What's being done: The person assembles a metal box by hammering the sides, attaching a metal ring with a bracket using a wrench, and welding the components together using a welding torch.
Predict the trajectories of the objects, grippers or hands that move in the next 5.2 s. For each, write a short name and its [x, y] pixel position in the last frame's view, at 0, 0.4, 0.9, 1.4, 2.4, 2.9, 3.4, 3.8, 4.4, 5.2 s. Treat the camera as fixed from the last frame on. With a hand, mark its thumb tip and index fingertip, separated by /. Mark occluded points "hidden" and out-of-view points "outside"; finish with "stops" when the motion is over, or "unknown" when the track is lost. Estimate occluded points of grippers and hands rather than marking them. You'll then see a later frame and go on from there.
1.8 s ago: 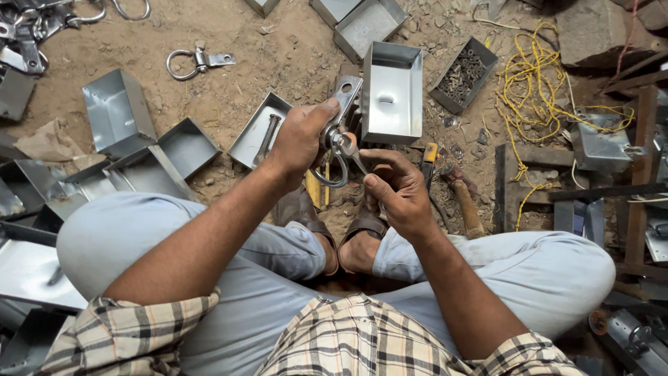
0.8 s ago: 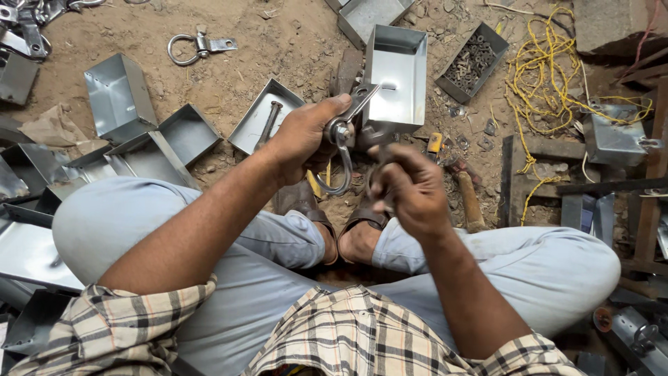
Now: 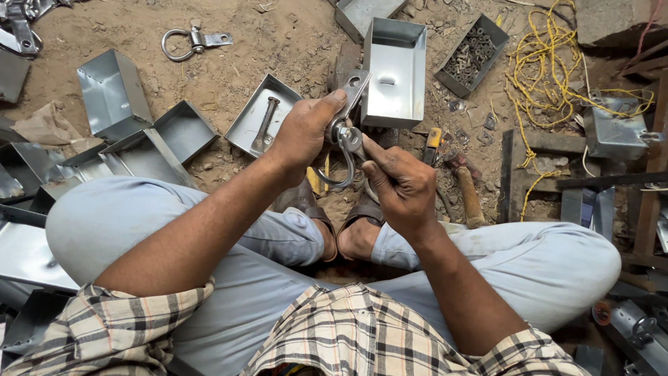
steel shackle ring with flat bracket: [341, 131] [341, 129] [344, 118] [347, 114] [366, 107] [366, 116] [356, 119] [349, 124] [355, 122] [350, 118]
small open-ended wrench: [359, 151] [359, 153] [360, 147] [361, 148] [380, 159] [376, 153] [368, 148] [367, 148] [369, 149] [378, 156]
left hand: [338, 93]/[347, 126] [333, 92]/[349, 126] [328, 89]/[331, 121] [332, 88]/[330, 115] [362, 130]/[365, 94] [376, 121]/[366, 120] [361, 108]/[361, 112] [350, 90]/[349, 133] [357, 93]/[365, 124] [340, 96]/[355, 126]
right hand: [363, 162]/[364, 135] [362, 162]/[362, 135] [360, 161]/[361, 136] [366, 160]/[355, 139] [393, 153]/[370, 148] [381, 158]/[363, 154] [368, 161]/[357, 141] [370, 160]/[361, 149] [374, 160]/[366, 161] [362, 165]/[365, 175]

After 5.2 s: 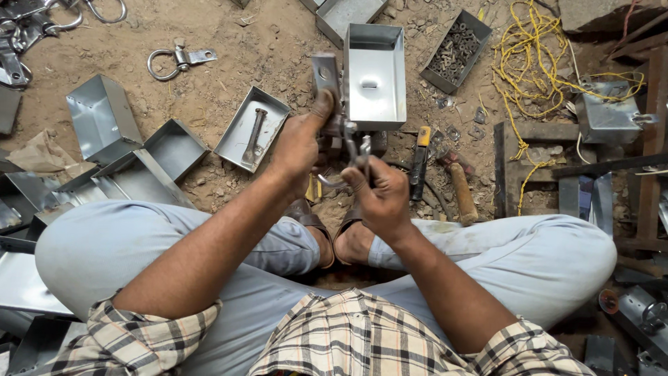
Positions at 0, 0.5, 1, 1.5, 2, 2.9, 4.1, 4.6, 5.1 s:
steel shackle ring with flat bracket: [332, 123] [335, 126] [335, 121] [340, 133] [337, 140] [321, 112] [268, 64] [294, 105] [355, 155]
small open-ended wrench: [363, 159] [362, 153] [353, 175] [353, 161] [354, 160] [407, 164] [288, 164] [274, 156] [253, 144]
left hand: [320, 102]/[339, 131] [326, 100]/[342, 138] [327, 111]/[327, 146] [327, 105]/[323, 150] [333, 110]/[347, 143] [317, 103]/[328, 98] [271, 69]/[272, 42] [291, 78]/[301, 107] [327, 114]/[342, 149]
right hand: [346, 169]/[352, 179] [373, 163]/[354, 147] [358, 179]/[343, 147] [354, 173]/[352, 143] [363, 165]/[356, 139] [408, 151]/[392, 139] [295, 177]/[288, 184] [318, 176]/[315, 166] [392, 138]/[377, 150]

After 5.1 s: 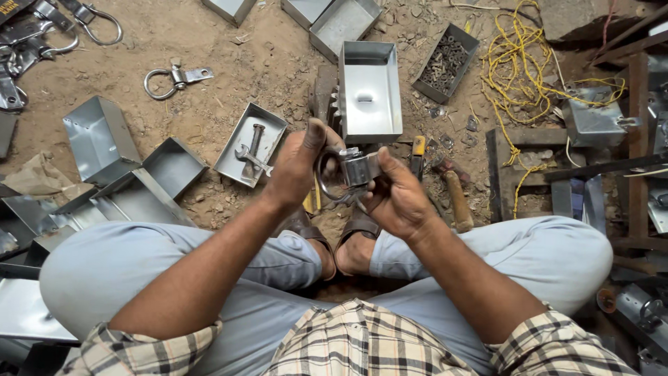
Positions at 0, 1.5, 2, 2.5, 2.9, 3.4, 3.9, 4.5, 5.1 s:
steel shackle ring with flat bracket: [353, 169] [360, 81] [363, 76] [363, 82] [363, 89] [363, 79] [363, 84] [356, 88] [367, 90]
open sheet-metal box with slot: [371, 91] [362, 99] [357, 106] stops
wooden-handled hammer: [455, 192] hidden hidden hidden [442, 200] [451, 182] [436, 150] [407, 133] [485, 74]
left hand: [326, 132]/[341, 164] [374, 45]/[362, 43] [383, 46]/[372, 30] [388, 47]/[382, 35] [392, 58]/[383, 41] [389, 31]/[378, 41] [387, 38]/[385, 37] [389, 43]/[384, 43] [387, 45]/[380, 50]
right hand: [387, 151]/[373, 162] [378, 91]/[392, 53] [358, 80]/[361, 76] [383, 87]/[394, 68] [430, 184]/[447, 180] [445, 172]/[442, 175] [436, 143]/[423, 164] [397, 113]/[393, 137] [481, 89]/[450, 100]

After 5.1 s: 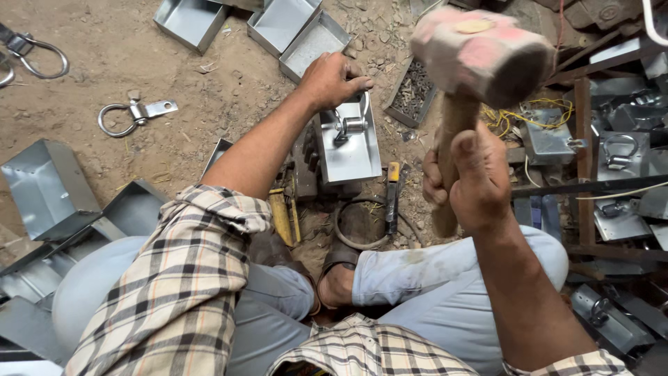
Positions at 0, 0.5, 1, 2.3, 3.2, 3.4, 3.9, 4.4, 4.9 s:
steel shackle ring with flat bracket: [352, 124] [353, 128] [349, 122] [346, 124] [342, 132] [343, 132] [332, 126] [335, 129] [336, 130]
wooden-handled hammer: [463, 115] [459, 116] [374, 157] [397, 162] hidden hidden hidden hidden [570, 319]
left hand: [369, 85]/[362, 88] [372, 89]/[361, 93] [369, 83]/[362, 81] [368, 86]/[354, 83] [362, 94]/[342, 95] [366, 95]/[357, 92] [358, 91]/[348, 88] [360, 90]/[350, 86] [377, 161]/[356, 156]
right hand: [473, 139]/[443, 145] [478, 147]/[441, 161] [396, 153]/[390, 174] [417, 153]/[410, 174] [403, 155]/[394, 177] [385, 153]/[376, 172] [372, 151]/[368, 170] [381, 148]/[372, 169] [434, 166]/[427, 186]

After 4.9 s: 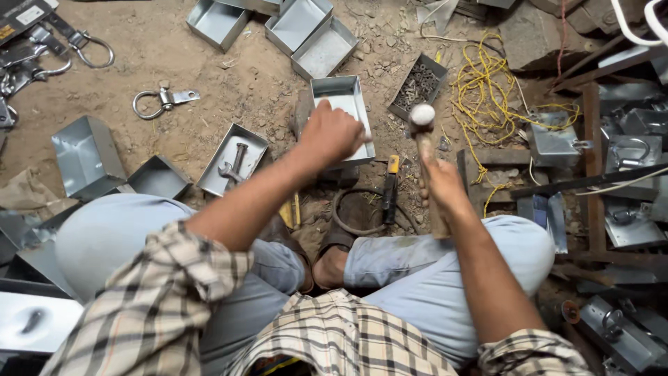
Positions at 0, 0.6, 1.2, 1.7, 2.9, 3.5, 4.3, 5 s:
steel shackle ring with flat bracket: [333, 113] [333, 112] [346, 124] [336, 115] [349, 104] [356, 104] stops
open sheet-metal box with slot: [342, 117] [334, 112] [318, 122] [314, 123] [325, 110] [327, 110] stops
wooden-handled hammer: [428, 162] [426, 192] [433, 198] stops
yellow and black welding electrode holder: [390, 189] [390, 189] [390, 189] [390, 189] [439, 140] [391, 141] [377, 140] [378, 137]
left hand: [370, 142]/[350, 137] [368, 146]/[338, 141] [265, 92]/[293, 108] [257, 100]/[287, 112] [279, 84]/[305, 95] [291, 86]/[318, 99] [283, 85]/[305, 117] [289, 83]/[306, 119]
right hand: [426, 149]/[421, 170] [418, 179]/[425, 176] [421, 179]/[438, 164] [412, 169]/[419, 156] [429, 147]/[449, 143] [365, 170]/[396, 131] [357, 167]/[381, 142] [358, 164]/[380, 138]

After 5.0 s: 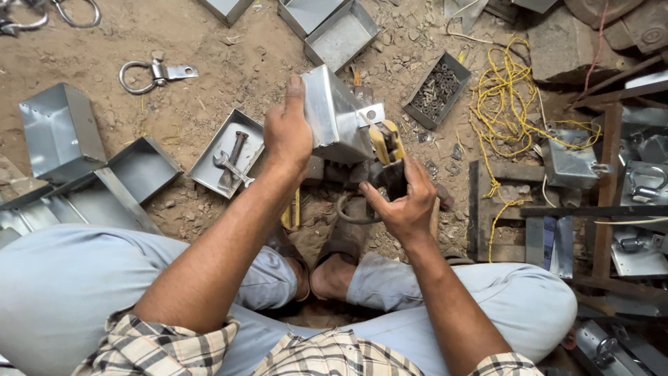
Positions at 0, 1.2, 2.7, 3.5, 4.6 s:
yellow and black welding electrode holder: [391, 159] [392, 177] [389, 162] [408, 156] [392, 164]
left hand: [293, 80]/[309, 123] [298, 81]/[314, 126] [293, 78]/[310, 114] [293, 77]/[309, 118] [300, 86]/[315, 104]

